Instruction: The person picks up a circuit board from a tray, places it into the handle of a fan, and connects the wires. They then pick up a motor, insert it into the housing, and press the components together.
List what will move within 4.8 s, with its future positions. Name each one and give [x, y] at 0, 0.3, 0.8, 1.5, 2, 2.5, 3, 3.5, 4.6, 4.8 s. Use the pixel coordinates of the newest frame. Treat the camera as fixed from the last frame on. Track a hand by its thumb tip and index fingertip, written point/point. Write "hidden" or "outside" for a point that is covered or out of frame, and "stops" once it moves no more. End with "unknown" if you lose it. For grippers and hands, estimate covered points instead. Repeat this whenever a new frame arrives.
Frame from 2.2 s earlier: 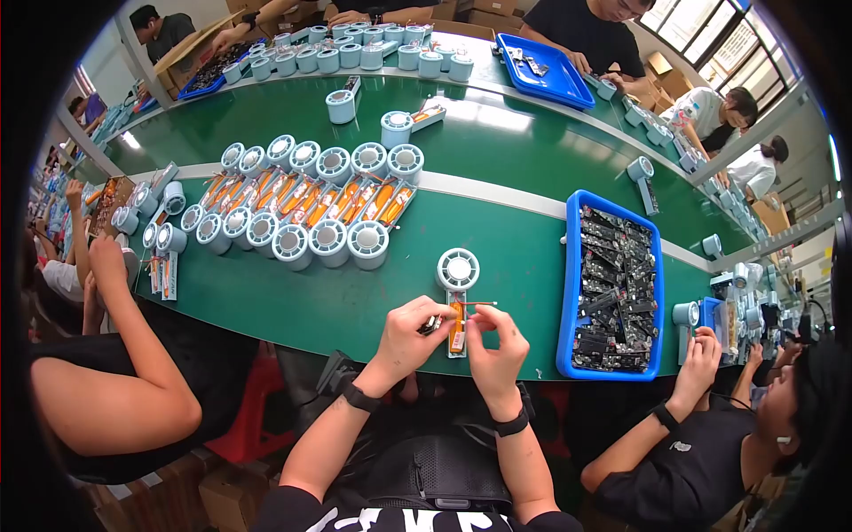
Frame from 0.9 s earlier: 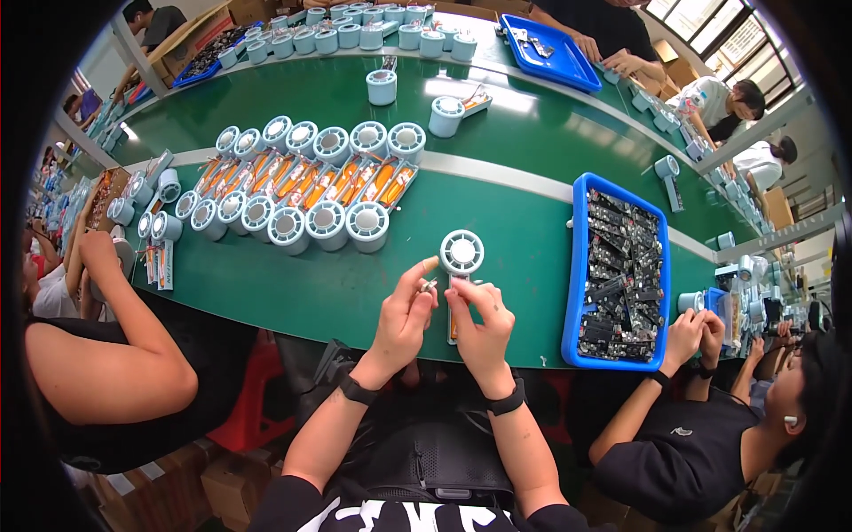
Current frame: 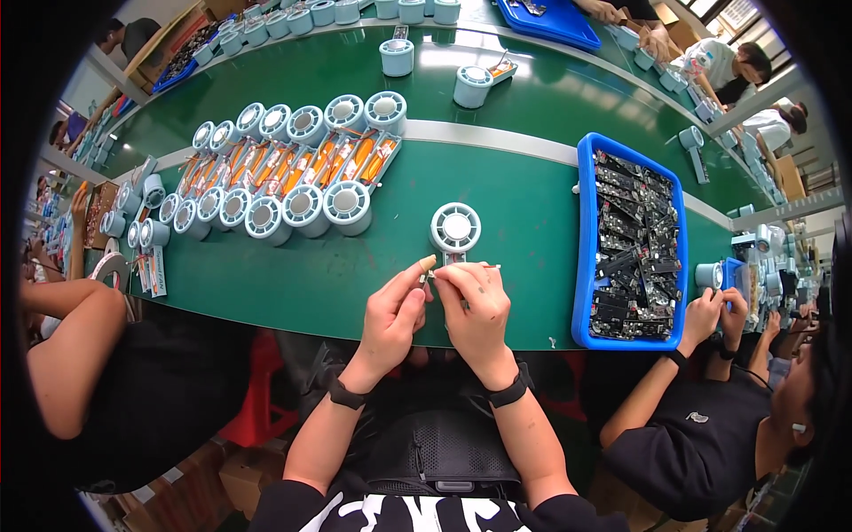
black circuit board: [423, 279] [421, 290] [398, 300] [384, 301] [412, 285] [413, 285] [403, 295] [416, 296] [422, 306] [433, 302]
left hand: [416, 292]/[427, 261] [414, 300]/[431, 265] [420, 318]/[419, 288] [405, 307]/[404, 263] [409, 293]/[416, 265] [410, 295]/[414, 273] [396, 301]/[407, 285] [409, 301]/[421, 287] [418, 310]/[437, 299] [424, 306]/[442, 294]
right hand: [439, 278]/[440, 272] [438, 286]/[439, 280] [429, 289]/[432, 281] [424, 282]/[430, 279] [430, 285]/[433, 279] [433, 283]/[434, 277] [422, 299]/[426, 291] [433, 298]/[433, 289] [438, 303]/[444, 296] [445, 302]/[448, 296]

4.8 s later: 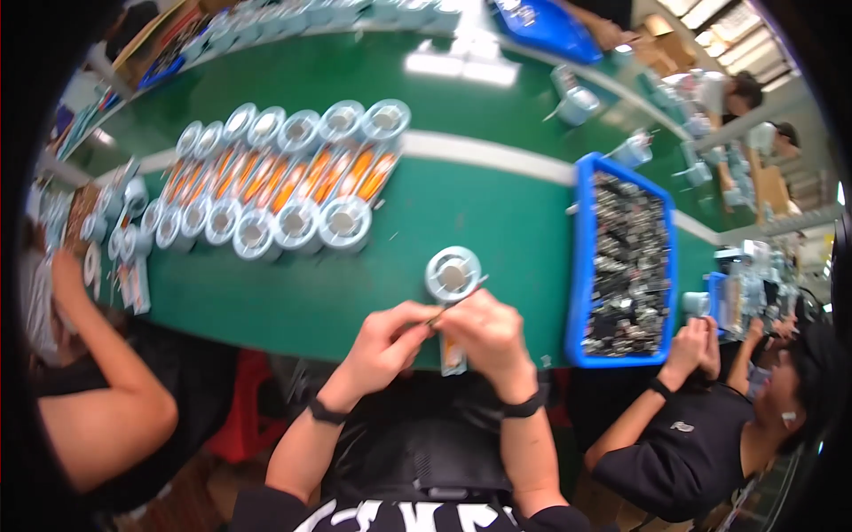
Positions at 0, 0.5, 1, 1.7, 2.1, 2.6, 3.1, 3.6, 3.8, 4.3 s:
black circuit board: [429, 323] [407, 313] [405, 313] [405, 308] [410, 312] [414, 327] [451, 356] [448, 350] [467, 352] [475, 342]
light blue handheld fan with open handle: [635, 148] [635, 148] [635, 148] [659, 167] [673, 202] [687, 252] stops
left hand: [420, 328]/[438, 315] [406, 320]/[408, 300] [402, 319]/[406, 301] [400, 314]/[401, 299] [407, 322]/[409, 307] [413, 334]/[416, 314] [409, 329]/[416, 319] [403, 316]/[407, 299] [430, 304]/[443, 282] [458, 320]/[470, 307]
right hand: [441, 324]/[446, 319] [431, 335]/[436, 315] [597, 231]/[604, 216] [644, 175]/[650, 159] [666, 222]/[675, 216] [480, 343]/[488, 319] [436, 364]/[451, 328] [438, 341]/[445, 300] [464, 349]/[474, 314] [475, 348]/[486, 320]

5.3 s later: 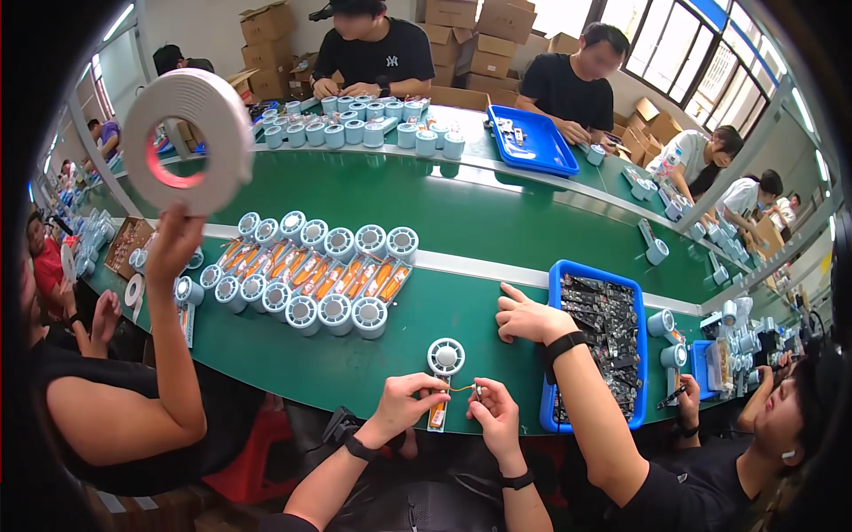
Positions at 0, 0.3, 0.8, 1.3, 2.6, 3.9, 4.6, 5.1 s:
black circuit board: [477, 394] [491, 395] [467, 397] [464, 396] [457, 398] [470, 399] [473, 397] [480, 394]
left hand: [446, 398]/[444, 388] [464, 399]/[462, 391] [417, 382]/[416, 377] [398, 366]/[401, 353] [390, 370]/[393, 368] [425, 383]/[425, 380] [447, 388]/[447, 381] [453, 386]/[451, 385]
right hand: [472, 405]/[474, 381] [483, 407]/[487, 384] [455, 401]/[462, 378] [452, 401]/[458, 378] [448, 407]/[452, 381] [458, 403]/[462, 379] [469, 406]/[470, 384] [475, 404]/[479, 383]

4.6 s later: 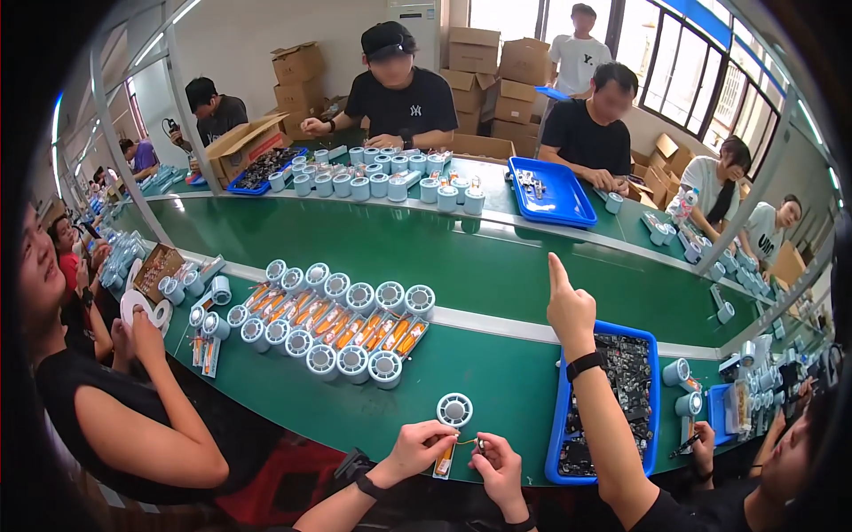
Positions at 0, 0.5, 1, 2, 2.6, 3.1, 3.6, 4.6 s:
left hand: [454, 437]/[454, 431] [460, 436]/[458, 435] [455, 433]/[455, 430] [461, 447]/[460, 440] [467, 445]/[466, 439] [458, 453]/[461, 445] [463, 449]/[465, 443] [467, 452]/[465, 449]

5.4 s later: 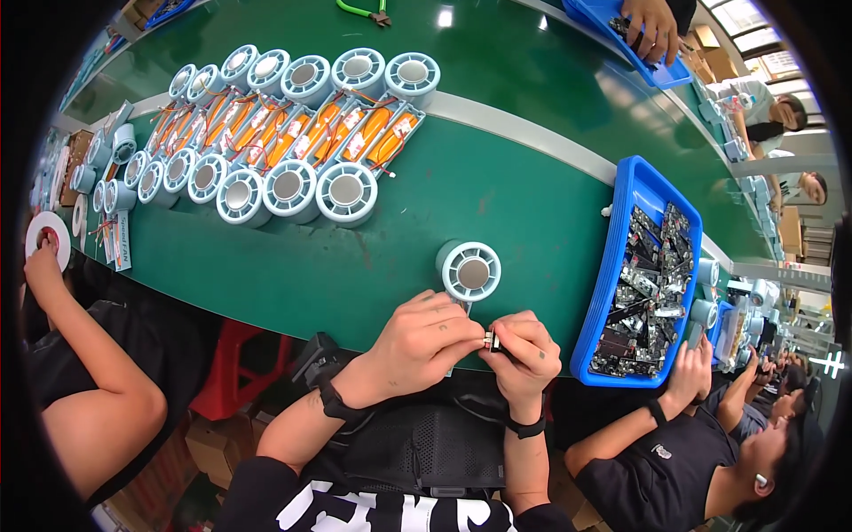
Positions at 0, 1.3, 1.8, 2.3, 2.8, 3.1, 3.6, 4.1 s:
black circuit board: [495, 343] [485, 333] [487, 336] [481, 338] [483, 331] [483, 325] [485, 347] [455, 346]
left hand: [478, 341]/[476, 337] [472, 335]/[474, 321] [473, 338]/[479, 320] [469, 343]/[474, 331] [469, 331]/[473, 319] [467, 326]/[470, 314] [464, 317]/[472, 309] [459, 318]/[475, 316]
right hand: [472, 348]/[491, 327] [474, 337]/[484, 311] [471, 340]/[483, 320] [469, 344]/[479, 325] [472, 332]/[474, 316] [473, 333]/[471, 317] [465, 349]/[476, 320] [496, 140]/[506, 121]

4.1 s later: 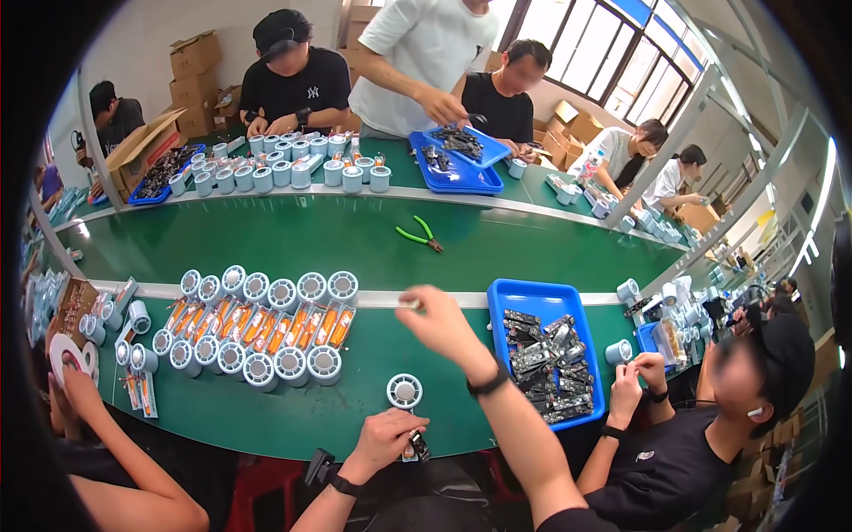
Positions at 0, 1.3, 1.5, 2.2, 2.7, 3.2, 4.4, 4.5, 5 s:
black circuit board: [419, 447] [418, 433] [420, 430] [420, 432] [423, 437] [448, 409] [435, 424] stops
green-handled cutting pliers: [422, 235] [441, 238] [448, 245] [589, 305] [602, 330] stops
left hand: [416, 429]/[425, 423] [417, 417]/[424, 411] [416, 414]/[423, 408] [414, 411]/[422, 407] [416, 419]/[422, 413] [385, 416]/[382, 399] [422, 425]/[421, 421] stops
right hand: [400, 312]/[404, 298] [450, 239]/[452, 237] [453, 248]/[454, 254] [592, 311]/[593, 315] [463, 390]/[469, 378] [438, 421]/[444, 402] [424, 435]/[437, 418] stops

